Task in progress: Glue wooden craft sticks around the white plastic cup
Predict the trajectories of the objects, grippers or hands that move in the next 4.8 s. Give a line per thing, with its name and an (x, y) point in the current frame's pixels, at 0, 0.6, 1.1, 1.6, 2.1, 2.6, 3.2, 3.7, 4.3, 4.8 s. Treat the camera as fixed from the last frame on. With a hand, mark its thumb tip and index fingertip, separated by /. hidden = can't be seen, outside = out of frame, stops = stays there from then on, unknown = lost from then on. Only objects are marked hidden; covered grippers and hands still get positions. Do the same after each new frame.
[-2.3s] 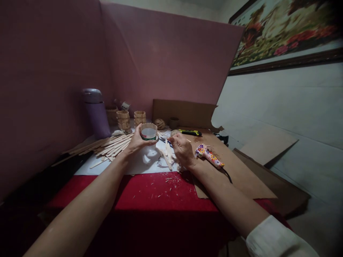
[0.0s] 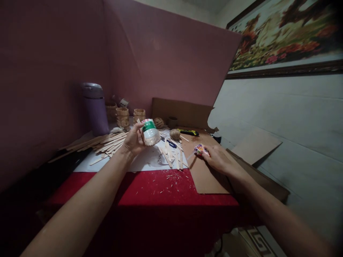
plastic cup with green label, partly covered in craft sticks: (150, 133) (156, 135) (160, 136) (162, 138) (163, 139) (163, 139) (163, 139) (164, 140) stops
floral hot glue gun: (204, 151) (206, 143) (190, 149) (184, 149) (185, 150) (185, 149) (185, 149) (187, 149) (187, 147) (188, 145)
left hand: (148, 123)/(151, 123) (158, 123)/(159, 126) (163, 130)/(166, 131) (166, 132)/(170, 135) (167, 134)/(170, 138) (167, 133)/(172, 139) (167, 133)/(173, 140) (169, 134)/(173, 140) stops
right hand: (201, 151)/(200, 153) (205, 158)/(207, 154) (184, 161)/(197, 170) (179, 159)/(191, 169) (178, 159)/(190, 168) (178, 159)/(190, 168) (179, 158)/(192, 169) (179, 157)/(193, 170) (179, 156)/(192, 169) (180, 154)/(191, 165)

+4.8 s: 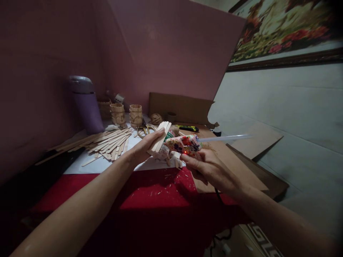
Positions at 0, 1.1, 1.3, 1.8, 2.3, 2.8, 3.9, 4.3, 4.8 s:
floral hot glue gun: (186, 144) (189, 142) (190, 141) (191, 140) (193, 138) (194, 136) stops
right hand: (178, 153)/(191, 164) (180, 150)/(194, 163) (181, 150)/(197, 164) (183, 148)/(197, 164) (184, 146)/(198, 162) (187, 145)/(193, 157) (189, 143)/(190, 153) stops

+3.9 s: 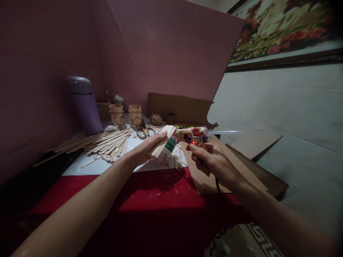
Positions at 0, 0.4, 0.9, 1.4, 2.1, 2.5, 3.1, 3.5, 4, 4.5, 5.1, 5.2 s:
plastic cup with green label, partly covered in craft sticks: (166, 143) (166, 143) (166, 143) (164, 140) (152, 131) (153, 131) (153, 132) (154, 133) (155, 135) stops
floral hot glue gun: (195, 136) (195, 135) (196, 136) (208, 135) (207, 147) (206, 154) stops
wooden craft stick: hidden hidden hidden hidden hidden (166, 148) (173, 142) (171, 142) (169, 131) (166, 128) (164, 123) (166, 125)
left hand: (168, 133)/(173, 143) (169, 133)/(172, 144) (169, 133)/(172, 145) (165, 130)/(170, 139) (153, 121)/(159, 122) (154, 120)/(160, 124) (153, 122)/(160, 125) (155, 123)/(161, 127) (157, 125)/(164, 128) (158, 125)/(165, 128) (157, 126)/(163, 130) (157, 126)/(162, 131)
right hand: (188, 143)/(190, 154) (189, 143)/(190, 154) (190, 143)/(191, 154) (202, 141)/(204, 146) (181, 144)/(178, 149) (167, 148)/(166, 145) (174, 142)/(175, 142) (170, 141)/(174, 141) (167, 122)/(174, 120) (173, 123)/(176, 118) (171, 118)/(177, 121) (171, 118)/(176, 120)

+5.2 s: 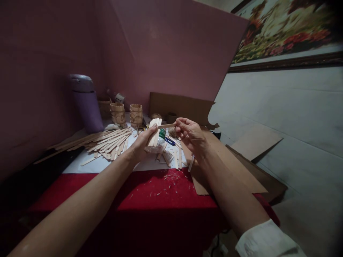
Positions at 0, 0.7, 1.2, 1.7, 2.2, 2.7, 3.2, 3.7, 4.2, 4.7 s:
wooden craft stick: (167, 126) (174, 133) (170, 137) (165, 139) (165, 139) (165, 139) (166, 139) (165, 138) (159, 130) (157, 130)
left hand: (158, 126)/(163, 131) (159, 127)/(166, 131) (160, 128)/(167, 133) (162, 130)/(167, 133) (163, 129)/(167, 134) (163, 130)/(168, 135) (168, 131)/(170, 136) (167, 132)/(168, 134) (156, 121)/(160, 126) (159, 123)/(158, 125)
right hand: (172, 119)/(178, 121) (173, 118)/(177, 127) (170, 121)/(175, 122) (165, 124)/(170, 122) (165, 124)/(170, 122) (165, 124)/(170, 122) (166, 124)/(170, 123) (167, 123)/(168, 121) (164, 137)/(158, 132) (163, 137)/(156, 131)

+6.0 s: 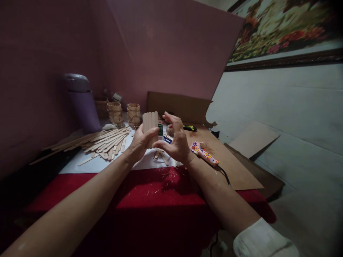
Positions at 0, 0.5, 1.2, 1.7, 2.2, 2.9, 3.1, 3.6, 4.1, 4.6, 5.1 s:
plastic cup with green label, partly covered in craft sticks: (152, 129) (156, 133) (157, 134) (156, 134) (156, 134) (156, 134) (154, 132) (141, 128) (145, 135) (144, 134) (143, 132)
wooden craft stick: (156, 127) (160, 133) (160, 134) (159, 134) (159, 134) (159, 134) (158, 132) hidden hidden hidden hidden
left hand: (160, 128)/(156, 123) (164, 132)/(162, 126) (163, 132)/(160, 127) (163, 132)/(160, 128) (163, 131)/(159, 127) (163, 132)/(159, 127) (162, 130)/(157, 126) (150, 128)/(139, 118) (156, 136)/(143, 119) (153, 137)/(144, 118) (154, 137)/(144, 118)
right hand: (150, 145)/(162, 113) (153, 161)/(158, 112) (152, 159)/(156, 113) (151, 159)/(155, 114) (151, 159)/(156, 112) (151, 158)/(157, 111) (153, 148)/(157, 112) (160, 144)/(152, 144) (164, 147)/(158, 149) (163, 138)/(150, 121) (159, 139)/(147, 123)

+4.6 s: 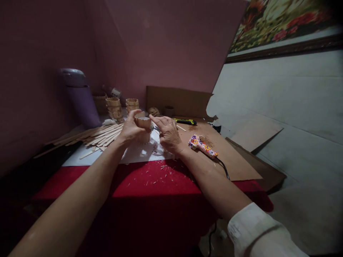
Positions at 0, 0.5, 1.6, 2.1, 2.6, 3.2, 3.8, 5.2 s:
plastic cup with green label, partly covered in craft sticks: (143, 128) (141, 126) (141, 126) (141, 126) (142, 126) (142, 125) (143, 126) (138, 122)
left hand: (151, 131)/(143, 112) (152, 131)/(142, 112) (151, 130)/(141, 112) (151, 131)/(142, 112) (150, 131)/(142, 112) (150, 130)/(142, 112) (152, 131)/(143, 113) (145, 110)/(143, 113)
right hand: (161, 132)/(148, 115) (158, 133)/(145, 117) (158, 128)/(146, 115) (150, 118)/(147, 121) (150, 119)/(148, 122) (148, 118)/(147, 122) (153, 132)/(152, 135) (142, 132)/(144, 112)

